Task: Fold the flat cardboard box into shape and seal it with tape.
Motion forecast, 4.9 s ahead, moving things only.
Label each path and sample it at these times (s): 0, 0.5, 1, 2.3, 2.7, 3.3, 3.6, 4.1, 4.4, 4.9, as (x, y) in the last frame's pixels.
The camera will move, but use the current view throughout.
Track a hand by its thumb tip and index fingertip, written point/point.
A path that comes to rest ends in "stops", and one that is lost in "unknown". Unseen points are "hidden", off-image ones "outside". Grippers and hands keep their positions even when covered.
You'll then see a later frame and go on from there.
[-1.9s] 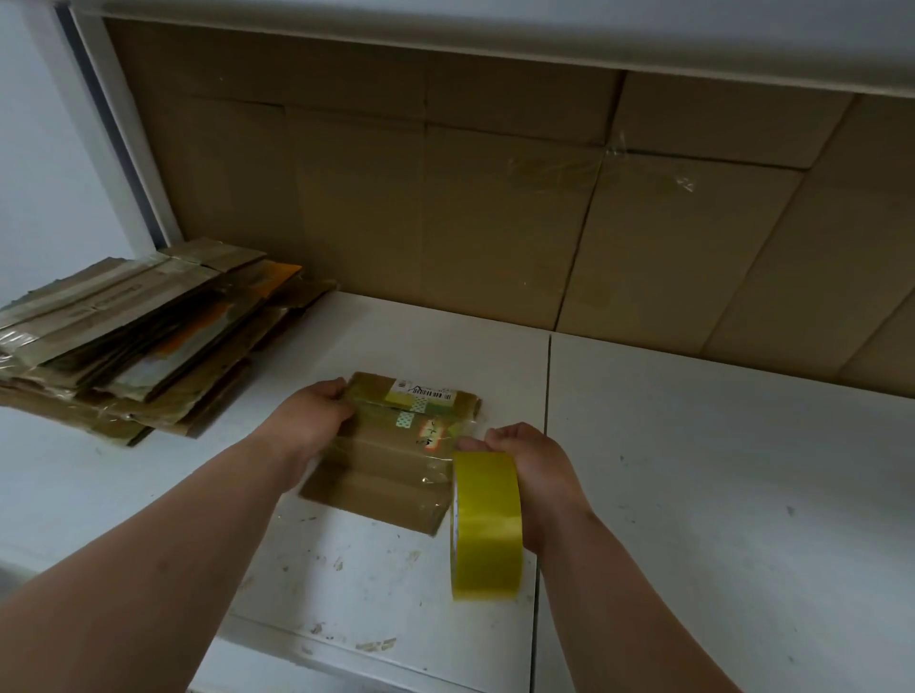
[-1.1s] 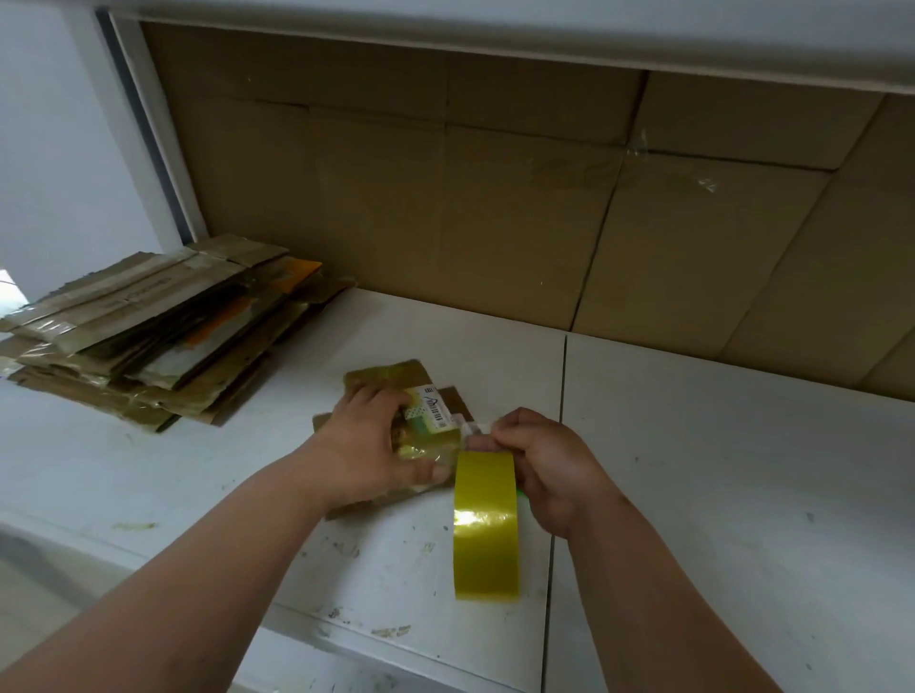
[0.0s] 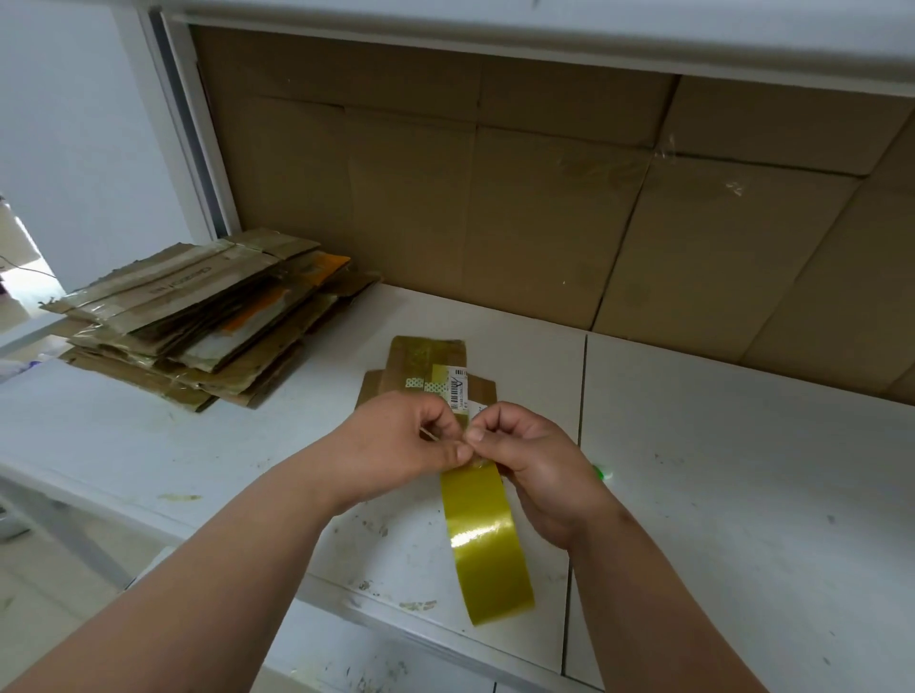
small cardboard box: (426, 380) (426, 380) (426, 380) (426, 380) (426, 380) (426, 380) (457, 386) (456, 379) (454, 379) (448, 381)
yellow tape roll: (486, 543) (475, 511) (485, 462) (562, 441) (547, 449) (533, 454) (537, 454) (518, 462) (518, 459) (525, 459)
left hand: (476, 450)/(464, 448) (423, 426)/(410, 449) (395, 397)/(393, 418) (361, 412)/(362, 430) (371, 421)/(356, 457) (366, 423)/(379, 429) (391, 403)/(396, 427) (425, 417)/(414, 393) (419, 424)/(419, 395) (421, 422)/(410, 388)
right hand: (463, 439)/(466, 441) (494, 441)/(486, 447) (533, 447)/(501, 454) (514, 388)/(530, 402) (489, 410)/(516, 410) (478, 422)/(483, 417) (481, 423)/(488, 417) (456, 426)/(496, 416) (470, 420)/(494, 416) (463, 424)/(491, 417)

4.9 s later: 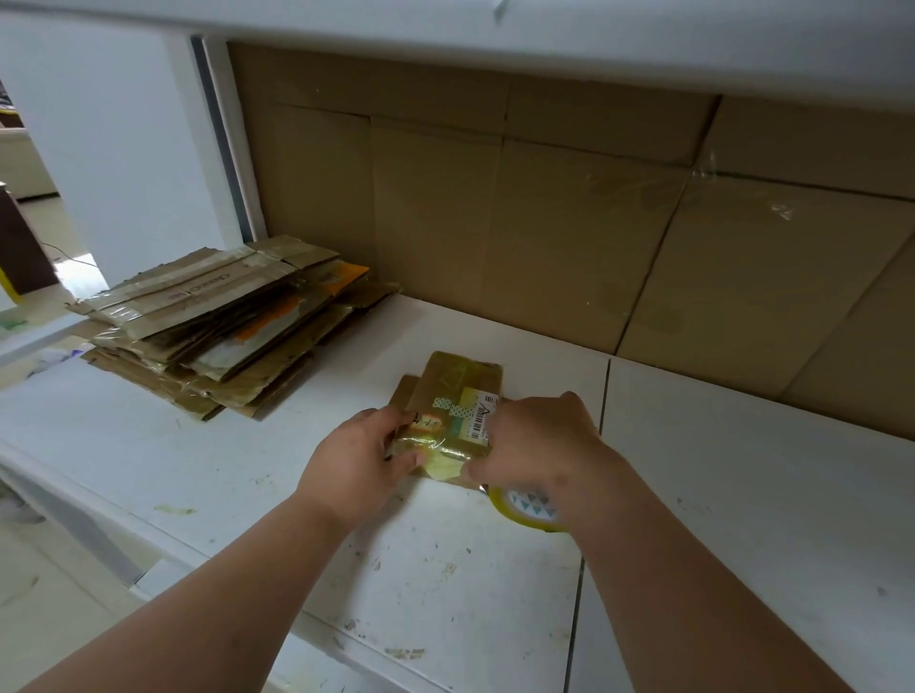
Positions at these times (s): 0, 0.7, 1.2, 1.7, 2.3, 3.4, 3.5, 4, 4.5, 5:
small cardboard box: (450, 413) (469, 393) (490, 402) (509, 410) (512, 425) (519, 417) stops
yellow tape roll: (532, 499) (513, 487) (494, 496) (497, 514) (494, 569) (476, 559) stops
green utility knife: (585, 532) (585, 532) (585, 532) (585, 532) (585, 532) (605, 455) (572, 447) (527, 446) (511, 447) (541, 462)
left hand: (425, 448)/(417, 411) (389, 396)/(393, 364) (468, 422)/(431, 362) (469, 420)/(480, 398) (465, 436)/(475, 396) (493, 481)/(496, 487) (498, 481)/(498, 487) (495, 475)/(493, 480) (478, 486)/(485, 495) (478, 488)/(488, 491)
right hand: (467, 455)/(499, 448) (502, 455)/(500, 425) (494, 482)/(498, 449) (509, 493)/(495, 480) (510, 546)/(483, 532) (606, 464)/(610, 468) (578, 451)/(572, 448) (534, 433)/(531, 450) (518, 432)/(516, 450) (552, 447)/(552, 457)

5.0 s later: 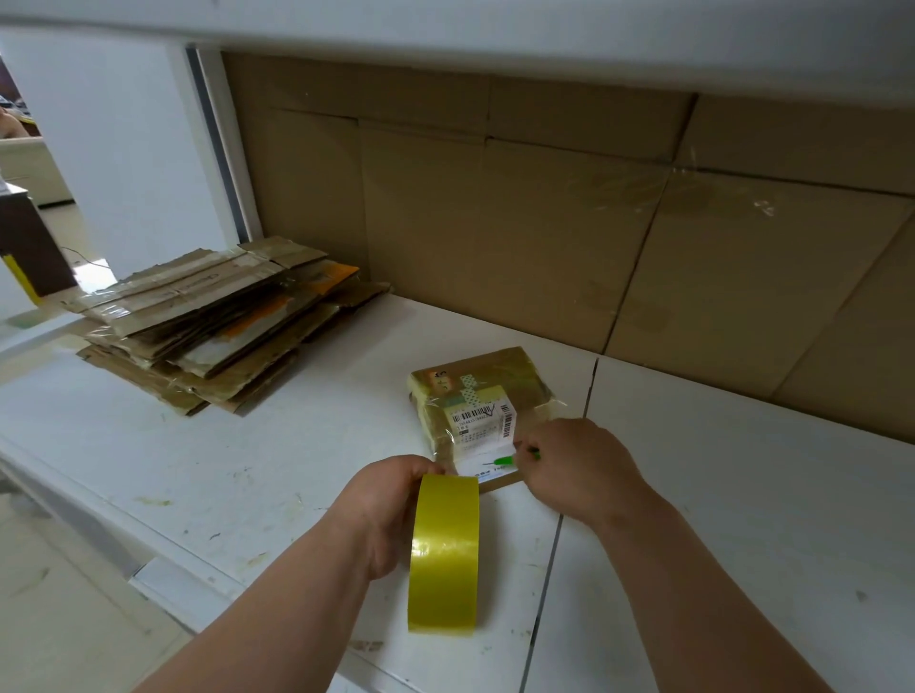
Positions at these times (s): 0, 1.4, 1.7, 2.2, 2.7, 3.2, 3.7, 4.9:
green utility knife: (512, 459) hidden hidden (527, 516) stops
left hand: (447, 483)/(461, 487) (459, 434)/(456, 409) (464, 458)/(455, 413) (466, 470)/(454, 407) (451, 454)/(448, 417) (455, 469)/(451, 418) (439, 445)/(455, 389) (469, 470)/(489, 473)
right hand: (524, 444)/(525, 454) (455, 461)/(464, 472) (476, 461)/(479, 477) (488, 459)/(484, 470) (481, 455)/(477, 468) (484, 452)/(482, 466) (475, 448)/(469, 463) (497, 462)/(500, 466)

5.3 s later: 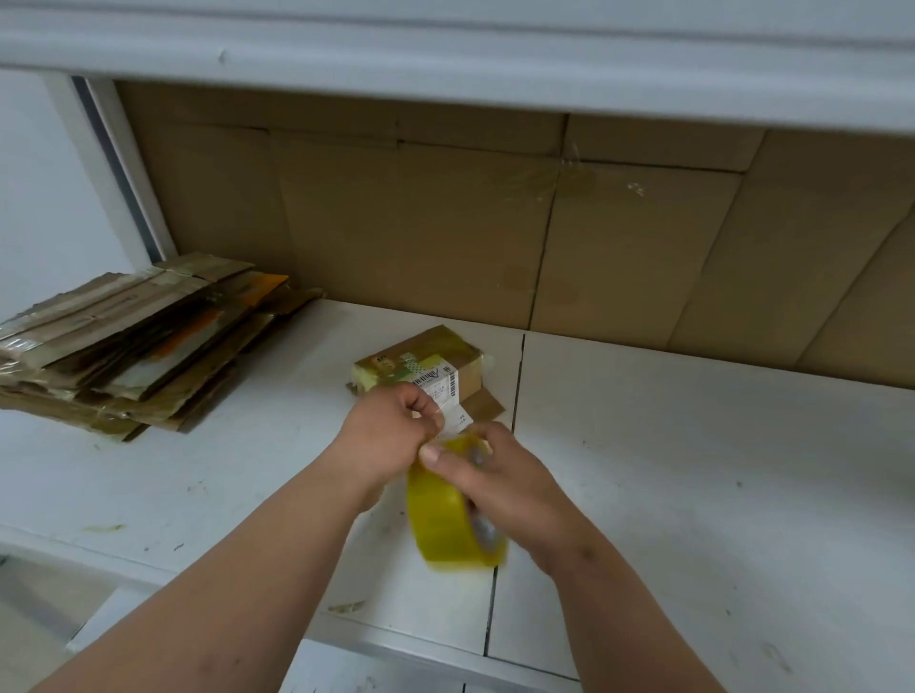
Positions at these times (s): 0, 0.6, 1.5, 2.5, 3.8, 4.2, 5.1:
small cardboard box: (425, 373) (430, 389) (388, 406) (381, 410) (339, 363) (337, 390) (342, 398)
yellow tape roll: (455, 507) (607, 475) (615, 490) stops
left hand: (429, 419)/(437, 422) (407, 404)/(399, 375) (322, 406)/(340, 380) (327, 394)/(312, 363) (257, 357)/(254, 369) (252, 388)/(249, 408) (288, 413)/(260, 392)
right hand: (420, 448)/(451, 429) (559, 498)/(563, 455) (444, 408)/(440, 406) (441, 403)/(440, 433) (392, 381)/(397, 383) (376, 435)/(369, 435) (337, 461)/(392, 382)

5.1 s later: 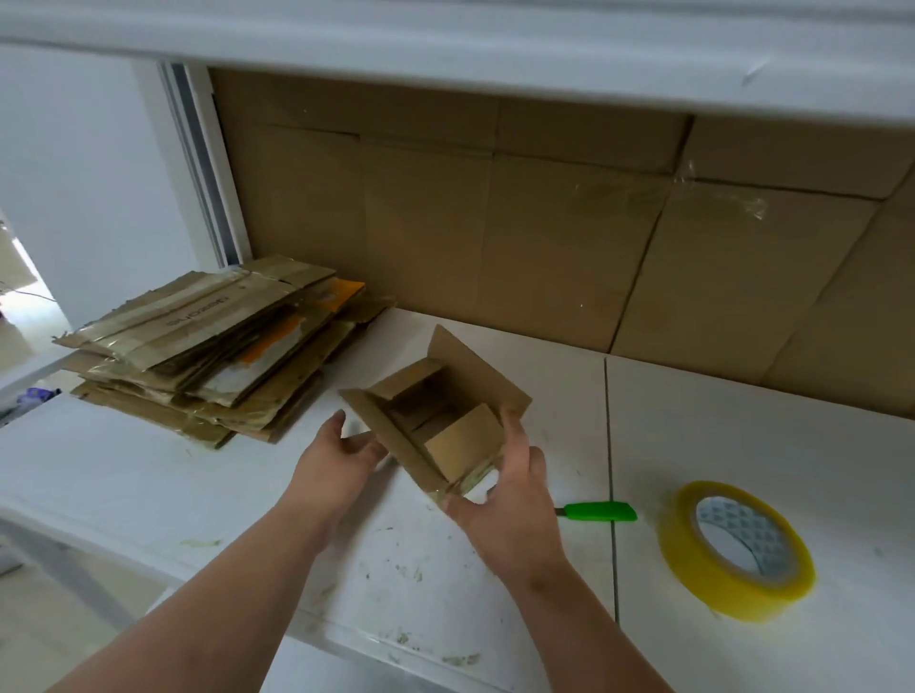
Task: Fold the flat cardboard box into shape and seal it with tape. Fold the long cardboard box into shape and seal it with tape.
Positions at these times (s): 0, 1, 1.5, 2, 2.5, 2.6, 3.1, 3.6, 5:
small cardboard box: (436, 419) (419, 356) (414, 331) stops
long cardboard box: (204, 310) (204, 310) (204, 310) (199, 287) (264, 232) (301, 275) (472, 570) (475, 601) (507, 584)
left hand: (386, 433)/(352, 406) (378, 366)/(386, 361) (312, 314)/(313, 277) (200, 296)/(213, 299) (214, 265)/(225, 293) (247, 305)/(219, 340) (394, 530)/(380, 559) (368, 498)/(340, 417) (424, 541)/(401, 406)
right hand: (439, 489)/(496, 407) (410, 408)/(408, 396) (408, 378)/(410, 342) (286, 357)/(284, 348) (326, 372)/(340, 352) (373, 382)/(412, 355) (612, 586)/(645, 545) (667, 663)/(656, 660) (633, 564)/(692, 495)

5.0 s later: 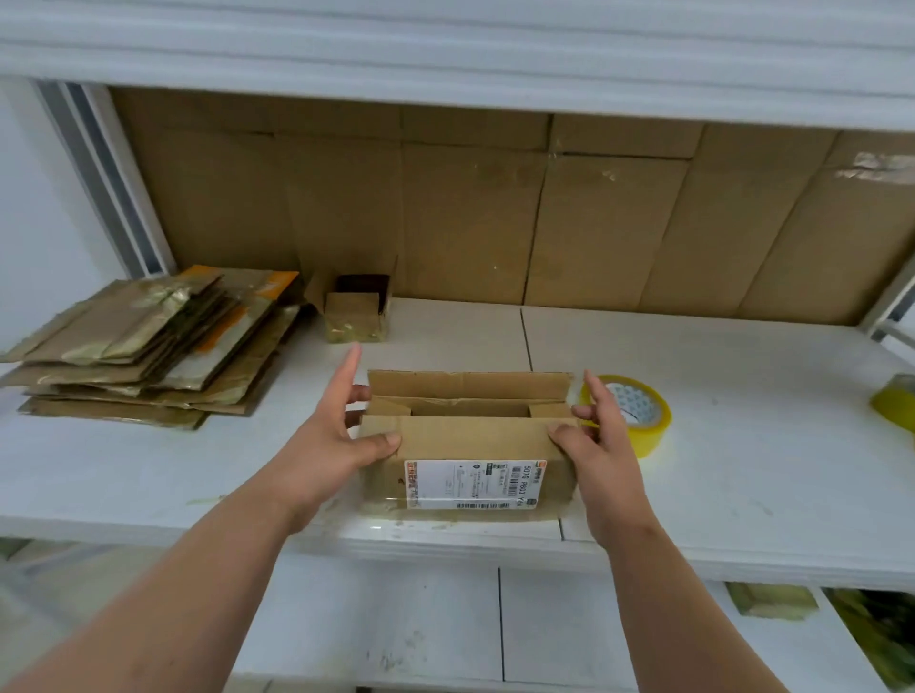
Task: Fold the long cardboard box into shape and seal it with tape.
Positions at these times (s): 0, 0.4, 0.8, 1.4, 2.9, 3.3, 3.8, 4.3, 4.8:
yellow tape roll: (632, 413) (632, 413) (632, 413) (632, 413) (624, 344) (535, 394) (528, 399) (513, 398) (538, 400)
long cardboard box: (469, 450) (480, 455) (477, 454) (491, 453) (549, 453) (523, 469) stops
left hand: (404, 434)/(368, 343) (401, 425)/(413, 409) (396, 417)/(420, 402) (463, 461)/(435, 382) (492, 399)/(504, 390) (463, 390)/(475, 355) (457, 389)/(465, 397) (435, 373)/(445, 386) (409, 371)/(420, 375)
right hand: (551, 423)/(582, 369) (550, 421)/(557, 417) (550, 425)/(549, 398) (552, 453)/(544, 400) (641, 361)/(646, 355) (550, 424)/(531, 409) (544, 418)/(524, 401) (525, 399)/(531, 399) (558, 402)/(569, 403)

